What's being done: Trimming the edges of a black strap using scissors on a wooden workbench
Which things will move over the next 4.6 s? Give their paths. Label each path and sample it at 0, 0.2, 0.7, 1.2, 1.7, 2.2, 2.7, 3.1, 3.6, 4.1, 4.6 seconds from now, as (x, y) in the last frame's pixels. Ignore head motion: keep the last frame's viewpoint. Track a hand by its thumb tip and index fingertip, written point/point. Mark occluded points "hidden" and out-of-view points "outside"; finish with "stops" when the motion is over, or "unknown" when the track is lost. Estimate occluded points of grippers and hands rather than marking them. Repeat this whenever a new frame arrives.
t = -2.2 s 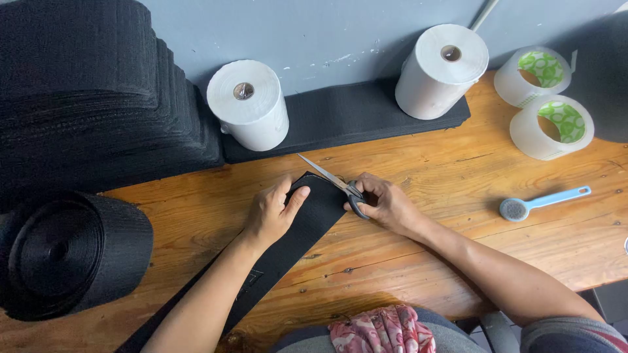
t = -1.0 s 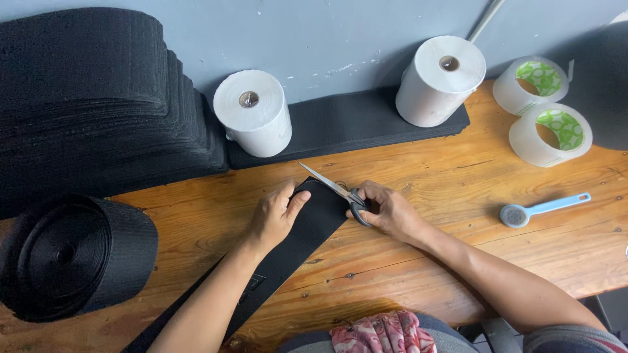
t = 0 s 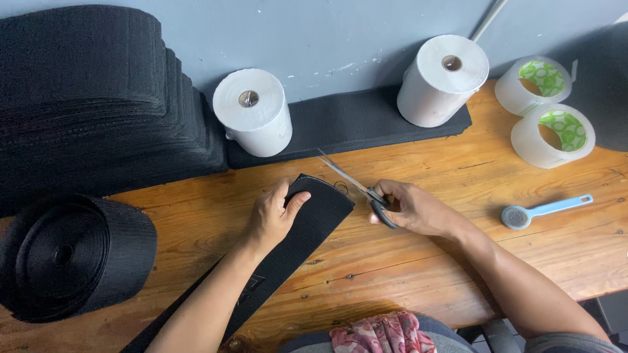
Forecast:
black-handled scissors: (366, 191) (373, 189) (378, 186) (371, 197) (349, 192) (349, 192) (368, 202) (362, 208) (361, 205) (361, 205) (346, 195)
left hand: (311, 190)/(299, 190) (306, 193)/(292, 196) (305, 196)/(291, 201) (306, 196)/(289, 201) (311, 198)/(293, 203) (312, 198)/(293, 204) (309, 197)/(291, 204) (309, 198)/(294, 202) (309, 197)/(292, 205) (308, 197)/(295, 199) (310, 198)/(292, 206)
right hand: (368, 220)/(378, 210) (371, 217)/(386, 202) (376, 212)/(387, 202) (372, 223)/(384, 207) (349, 214)/(353, 207) (352, 212)/(356, 208) (371, 232)/(388, 218) (366, 238)/(382, 220) (366, 234)/(383, 217) (367, 235)/(383, 217) (350, 215)/(358, 209)

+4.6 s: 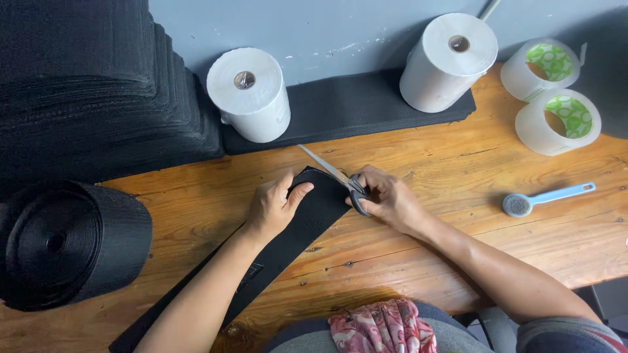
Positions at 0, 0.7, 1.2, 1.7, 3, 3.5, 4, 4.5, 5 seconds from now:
black-handled scissors: (346, 182) (344, 180) (366, 165) (403, 189) stops
black strap: (281, 241) (268, 252) (272, 249) (267, 243) (254, 262) (263, 259) (265, 257) stops
left hand: (309, 185)/(291, 193) (305, 175)/(295, 184) (312, 166)/(297, 179) (298, 158)/(283, 174) (313, 169)/(295, 184) (310, 184)/(293, 202) (313, 181)/(307, 191) (310, 181)/(311, 191) (310, 179)/(313, 188)
right hand: (350, 202)/(358, 196) (350, 202)/(358, 196) (368, 190)/(378, 181) (429, 202)/(428, 181) (284, 303)/(274, 280) (339, 206)/(345, 212) (338, 205)/(336, 210) stops

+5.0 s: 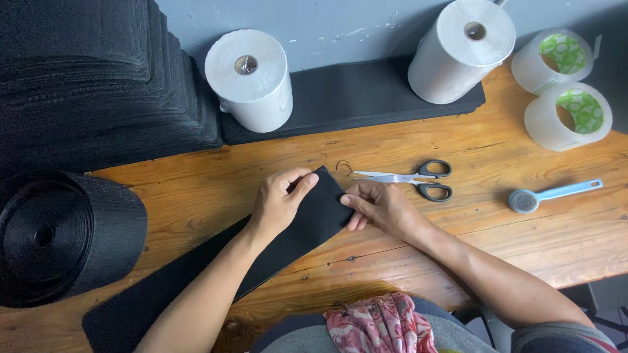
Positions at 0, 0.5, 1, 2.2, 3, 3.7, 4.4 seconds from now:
black strap: (270, 255) (270, 255) (270, 254) (275, 253) (271, 251) (268, 242) (265, 244)
left hand: (314, 171)/(318, 180) (315, 172)/(318, 185) (317, 173)/(318, 181) (314, 182)/(311, 183) (306, 176)/(301, 172) (308, 166)/(304, 168) (304, 168)/(304, 165)
right hand: (342, 201)/(339, 203) (343, 201)/(341, 205) (343, 201)/(342, 205) (348, 211)/(350, 217) (349, 207)/(350, 211) (352, 203)/(354, 209) (429, 181)/(430, 171)

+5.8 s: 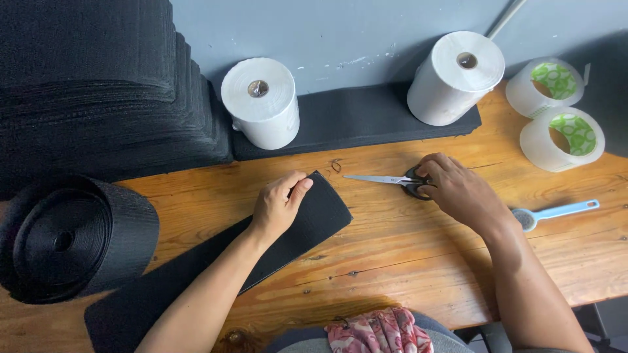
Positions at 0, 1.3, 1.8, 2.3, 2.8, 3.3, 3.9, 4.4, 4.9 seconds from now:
black-handled scissors: (400, 180) (363, 204) (357, 204) (356, 203) stops
left hand: (310, 179)/(307, 179) (316, 191)/(315, 189) (314, 192)/(317, 195) (318, 190)/(318, 191) (316, 189)/(319, 192) stops
right hand: (421, 190)/(424, 176) (366, 235)/(375, 213) (362, 236)/(373, 215) (359, 237)/(373, 217) (361, 237)/(374, 218) (360, 237)/(373, 218) stops

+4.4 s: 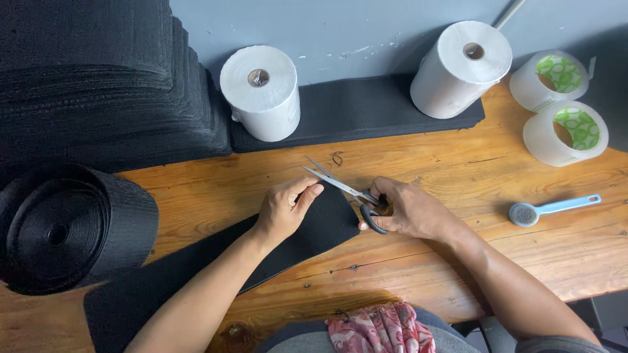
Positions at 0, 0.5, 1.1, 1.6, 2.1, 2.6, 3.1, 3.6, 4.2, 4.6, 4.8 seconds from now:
right hand: (359, 229)/(375, 205) (358, 228)/(375, 206) (361, 230)/(377, 207) (366, 227)/(379, 204) (370, 219)/(379, 203) (373, 225)/(383, 201) stops

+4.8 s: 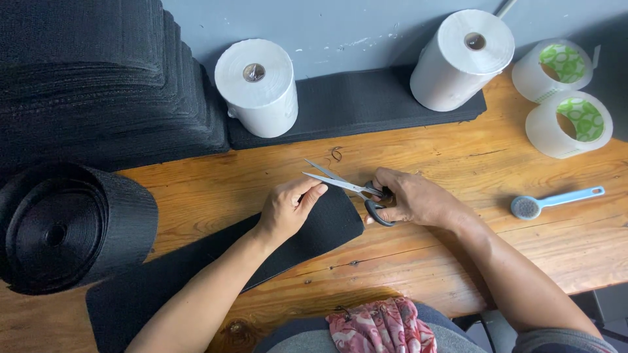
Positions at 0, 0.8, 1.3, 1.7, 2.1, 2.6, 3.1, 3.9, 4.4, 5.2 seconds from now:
black-handled scissors: (358, 189) (357, 187) (371, 175) (380, 163) (374, 165) (370, 171) (369, 168) (363, 190) stops
right hand: (369, 221)/(379, 197) (370, 218)/(381, 196) (371, 199)/(381, 187) (378, 189)/(389, 176) (375, 191)/(385, 178) (375, 192)/(384, 178) (375, 188)/(381, 177) (370, 222)/(379, 199) (366, 222)/(378, 199) (373, 219)/(381, 194)

